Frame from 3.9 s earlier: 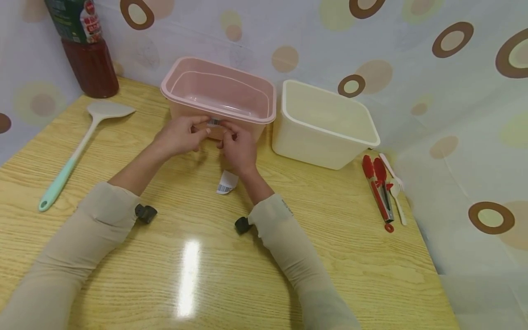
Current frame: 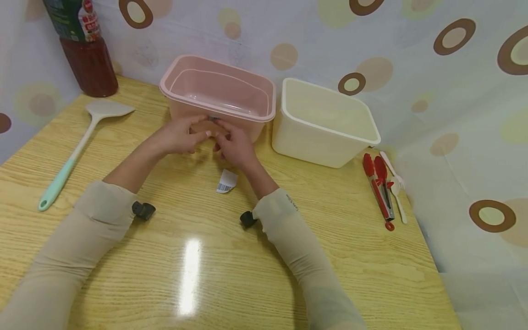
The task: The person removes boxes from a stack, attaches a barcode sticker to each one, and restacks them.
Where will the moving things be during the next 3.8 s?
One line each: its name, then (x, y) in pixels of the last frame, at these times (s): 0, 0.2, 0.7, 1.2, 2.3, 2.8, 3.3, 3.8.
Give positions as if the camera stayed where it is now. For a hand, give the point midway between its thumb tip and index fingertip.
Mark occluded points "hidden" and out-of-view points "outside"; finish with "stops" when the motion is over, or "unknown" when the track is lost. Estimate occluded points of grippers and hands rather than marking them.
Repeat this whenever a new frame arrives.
left hand: (217, 127) (217, 126) (218, 125) (223, 128) (217, 131) (224, 137) (229, 145) (232, 150)
right hand: (223, 128) (224, 126) (228, 126) (229, 126) (226, 134) (234, 140) (234, 169) (237, 179)

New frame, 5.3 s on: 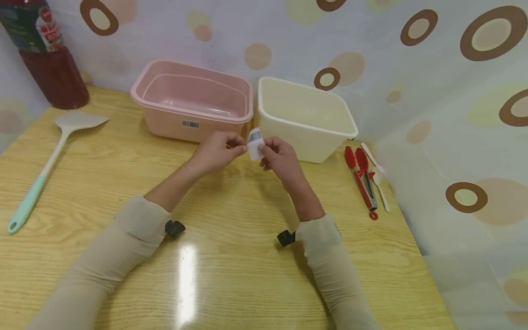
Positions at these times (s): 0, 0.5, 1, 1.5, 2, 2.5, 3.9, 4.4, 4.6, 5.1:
barcode sticker: (255, 136) (253, 136) (253, 141) (251, 144) (251, 146) (249, 146) (250, 148) stops
white sticker backing paper: (256, 146) (252, 146) (250, 150) (250, 152) (249, 154) (248, 155) (247, 162) stops
right hand: (265, 148) (261, 149) (270, 141) (258, 145) (254, 149) (254, 153) stops

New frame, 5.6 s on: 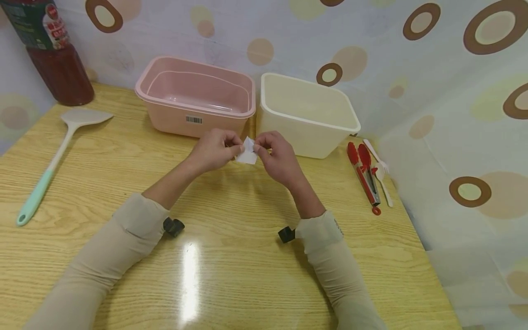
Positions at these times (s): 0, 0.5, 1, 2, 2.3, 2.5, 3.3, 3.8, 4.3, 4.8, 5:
barcode sticker: (250, 145) (251, 142) (256, 138) (283, 128) (292, 125) (294, 125) (279, 123) (268, 127) (275, 129) (294, 139) (298, 136)
white sticker backing paper: (247, 155) (246, 151) (246, 147) (243, 159) (241, 170) (239, 176) stops
left hand: (250, 150) (248, 148) (247, 144) (245, 155) (244, 168) (239, 172) (269, 133) (272, 129) (276, 133) (294, 141) (296, 136)
right hand: (262, 149) (265, 146) (269, 142) (291, 133) (300, 129) (301, 129) (286, 129) (276, 133) (284, 133) (306, 139) (309, 138)

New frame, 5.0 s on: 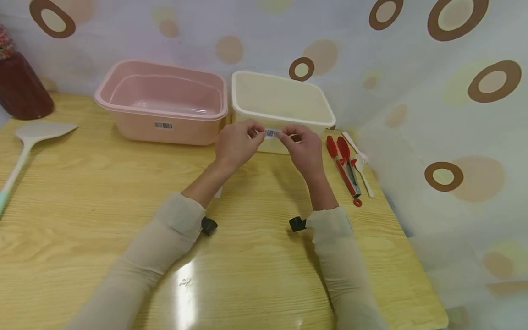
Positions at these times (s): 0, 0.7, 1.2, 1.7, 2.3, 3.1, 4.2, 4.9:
left hand: (270, 134) (275, 131) (277, 135) (275, 136) (274, 136) (274, 136) (285, 135) (280, 133)

